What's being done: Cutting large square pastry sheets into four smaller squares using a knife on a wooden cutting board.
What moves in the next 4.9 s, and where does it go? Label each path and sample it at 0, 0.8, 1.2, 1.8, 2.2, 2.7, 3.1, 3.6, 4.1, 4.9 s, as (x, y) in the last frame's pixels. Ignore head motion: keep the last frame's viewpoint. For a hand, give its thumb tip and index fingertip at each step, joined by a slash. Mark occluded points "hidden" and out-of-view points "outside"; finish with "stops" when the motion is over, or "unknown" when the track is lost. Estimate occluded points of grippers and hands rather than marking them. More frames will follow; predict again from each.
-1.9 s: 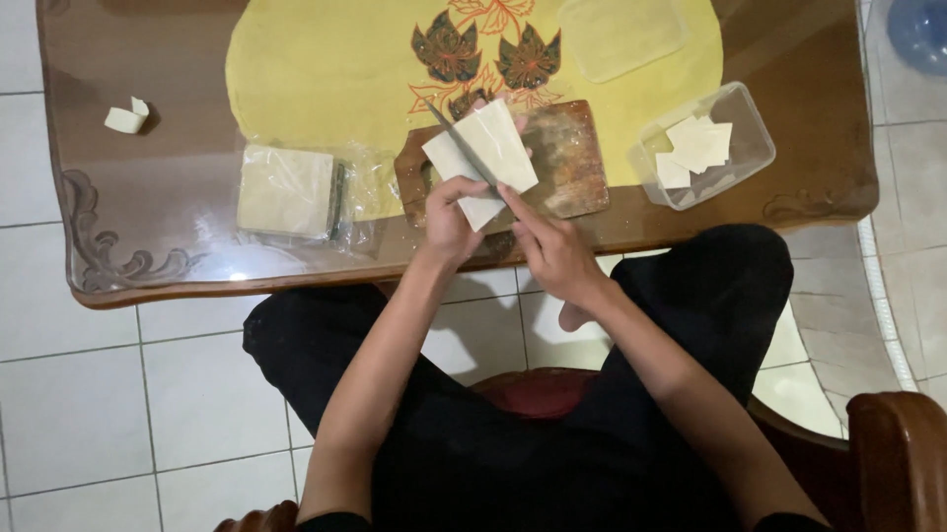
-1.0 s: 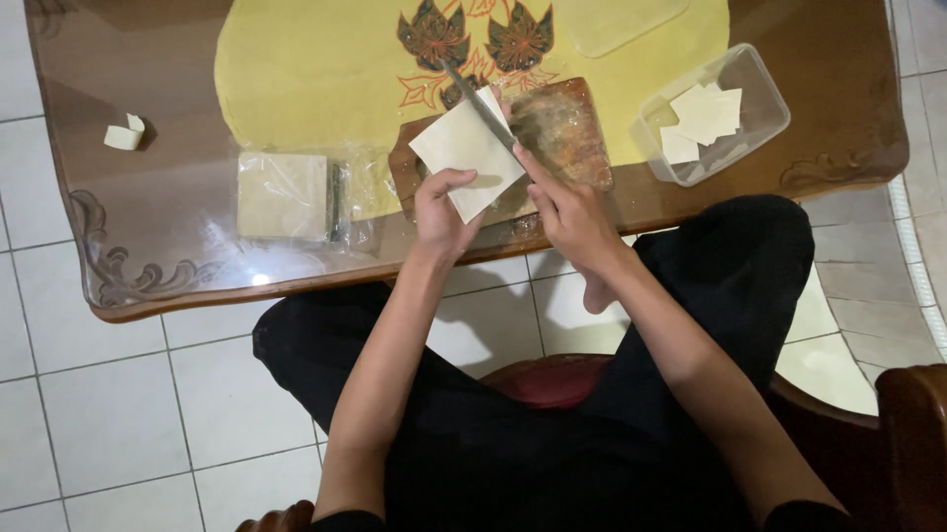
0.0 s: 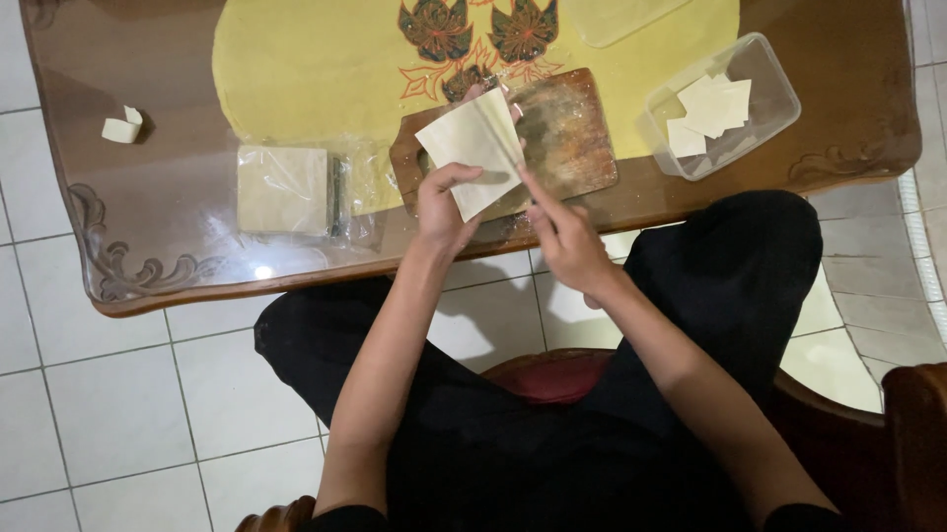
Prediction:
black-handled knife: (511, 152) (543, 148) (511, 157) (474, 186) (494, 167) (506, 152) (505, 151) (495, 171) (478, 181) (545, 135)
left hand: (474, 180)/(477, 151) (495, 177)/(494, 151) (475, 174)/(478, 154) (457, 172)/(469, 132) (441, 196)/(454, 164) (446, 196)/(455, 162) (452, 195)/(459, 160) (461, 188)/(472, 144) (464, 182)/(476, 140) (484, 166)/(481, 126)
right hand: (534, 211)/(516, 170) (553, 197)/(545, 158) (526, 209)/(515, 168) (505, 243)/(488, 206) (519, 224)/(505, 182) (527, 207)/(516, 170) (524, 206)/(515, 168) (516, 225)/(504, 187) (510, 235)/(494, 203) (536, 188)/(557, 136)

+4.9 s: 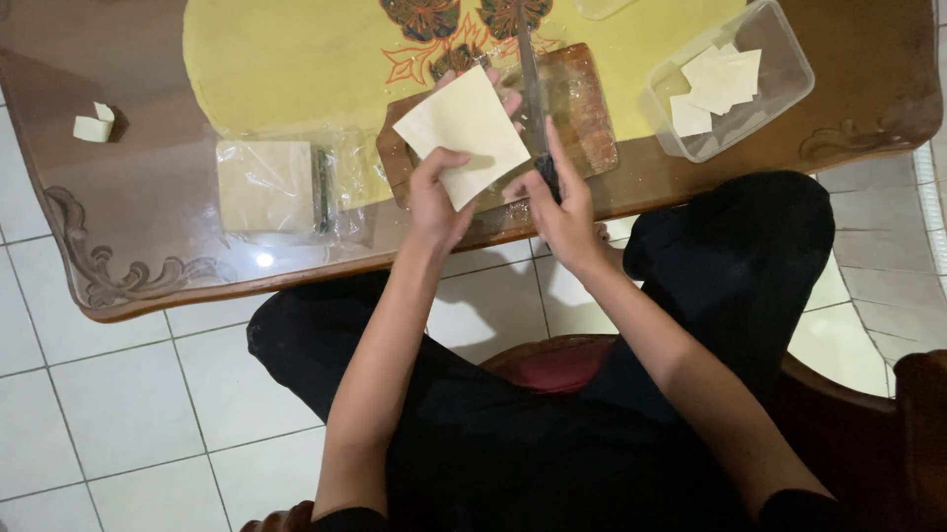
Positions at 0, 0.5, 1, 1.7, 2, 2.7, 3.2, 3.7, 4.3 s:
square pastry sheet: (462, 136) (506, 118) (515, 174) (472, 135) (468, 133) (469, 128) (461, 123) (464, 123) (470, 121)
black-handled knife: (537, 118) (605, 52) (478, 47) (483, 161) (493, 143) (495, 143) (477, 145) (505, 122) (508, 112)
left hand: (473, 154)/(469, 111) (467, 145)/(508, 105) (510, 170)/(536, 156) (472, 139)/(489, 90) (469, 139)/(482, 96) (461, 165)/(465, 149) (438, 156)/(448, 140) (467, 142)/(477, 121) (470, 142)/(480, 116)
right hand: (529, 176)/(551, 119) (551, 110)/(623, 30) (508, 110)/(475, 29) (519, 213)/(498, 178) (532, 200)/(513, 168) (519, 194)/(501, 159) (511, 208)/(494, 177) (527, 181)/(513, 142) (537, 167)/(523, 132)

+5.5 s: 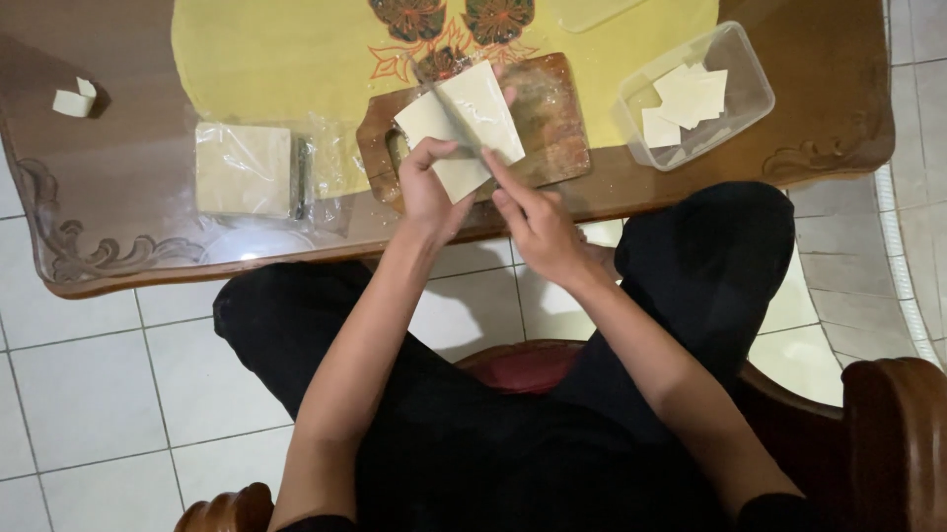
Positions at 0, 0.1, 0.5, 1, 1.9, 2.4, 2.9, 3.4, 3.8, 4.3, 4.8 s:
black-handled knife: (472, 137) (486, 123) (487, 118) (488, 117) (471, 139) (494, 109) (478, 136) (483, 130) (486, 129) (476, 138) (487, 130)
left hand: (448, 162)/(458, 136) (458, 156)/(466, 126) (465, 134)/(473, 103) (468, 131)/(479, 88) (454, 155)/(465, 126) (457, 152)/(465, 120) (457, 155)/(471, 133) (445, 164)/(449, 140) (463, 128)/(468, 90) (468, 126)/(476, 91) (464, 127)/(479, 89)
right hand: (500, 192)/(480, 152) (512, 176)/(495, 132) (509, 176)/(497, 137) (508, 172)/(500, 133) (492, 195)/(475, 152) (513, 164)/(500, 121) (499, 196)/(487, 155) (506, 186)/(493, 147) (507, 184)/(494, 146) (493, 195)/(485, 155) (502, 186)/(496, 146)

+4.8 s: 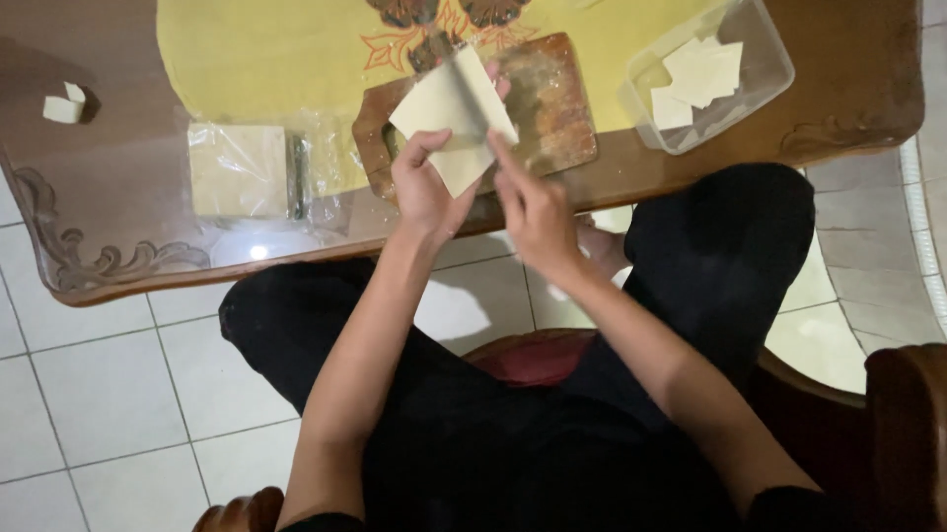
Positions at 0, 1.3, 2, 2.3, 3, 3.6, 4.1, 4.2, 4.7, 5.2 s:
square pastry sheet: (454, 117) (435, 111) (432, 106) (425, 106) (423, 105) (441, 111) (448, 110) (446, 112) (443, 102) (431, 101)
black-handled knife: (481, 118) (458, 144) (467, 134) (488, 121) (479, 126) (488, 111) (491, 111) (499, 96) (502, 115) (472, 129)
left hand: (456, 117)/(471, 74) (434, 152)/(442, 124) (438, 138)/(445, 113) (432, 142)/(436, 120) (421, 148)/(426, 120) (446, 123)/(465, 58) (447, 128)/(455, 100) (443, 126)/(452, 105) (432, 136)/(436, 117) (435, 124)/(437, 93)
right hand: (499, 176)/(491, 135) (489, 203)/(474, 166) (491, 198)/(479, 158) (505, 183)/(495, 140) (495, 189)/(487, 145) (506, 172)/(502, 129) (511, 172)/(501, 129) (522, 160)/(512, 115) (523, 179)/(510, 135) (508, 198)/(490, 150)

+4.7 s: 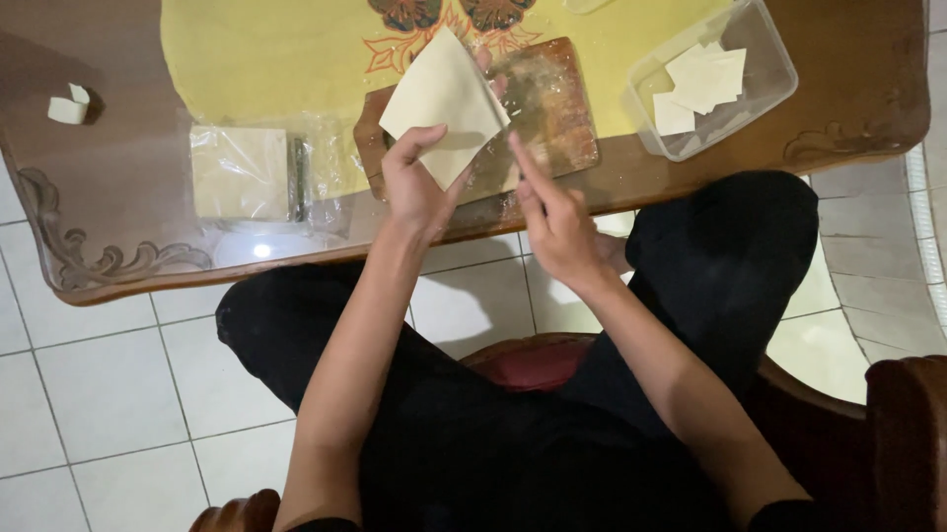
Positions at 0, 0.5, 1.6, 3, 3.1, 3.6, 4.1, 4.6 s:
square pastry sheet: (444, 106) (432, 106) (442, 115) (428, 111) stops
black-handled knife: (503, 121) (473, 134) (488, 122) (478, 148) (463, 144) (491, 134) (450, 159) (491, 124)
left hand: (433, 140)/(437, 121) (436, 129)/(438, 97) (443, 141)/(449, 115) (433, 121)/(437, 72) (424, 137)/(430, 95) (422, 145)/(428, 105) (418, 150)/(427, 121) (419, 158)/(424, 127)
right hand: (523, 185)/(510, 141) (508, 203)/(491, 155) (504, 179)/(494, 132) (499, 208)/(489, 164) (497, 201)/(482, 157) (510, 184)/(500, 143) (489, 219)/(471, 180) (519, 182)/(504, 138)

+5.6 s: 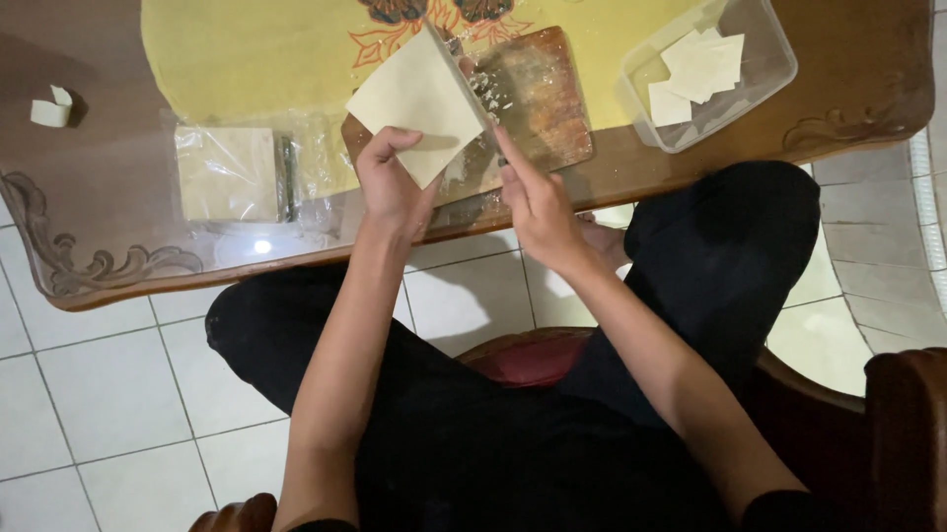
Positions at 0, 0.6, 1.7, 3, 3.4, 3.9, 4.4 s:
square pastry sheet: (417, 105) (409, 102) (465, 123) (467, 147) (470, 147) (461, 144) (473, 141)
black-handled knife: (484, 118) (452, 142) (575, 103) (476, 125) (473, 110) (514, 110) (560, 87)
left hand: (415, 143)/(421, 101) (408, 141)/(413, 104) (449, 145)/(468, 96) (447, 149)/(458, 67) (447, 152)/(451, 72) (431, 143)/(445, 68) (437, 138)/(451, 67)
right hand: (509, 174)/(495, 130) (495, 198)/(477, 160) (527, 153)/(588, 105) (508, 180)/(491, 138) (507, 169)/(494, 124) (530, 156)/(522, 112) (516, 145)/(572, 80)

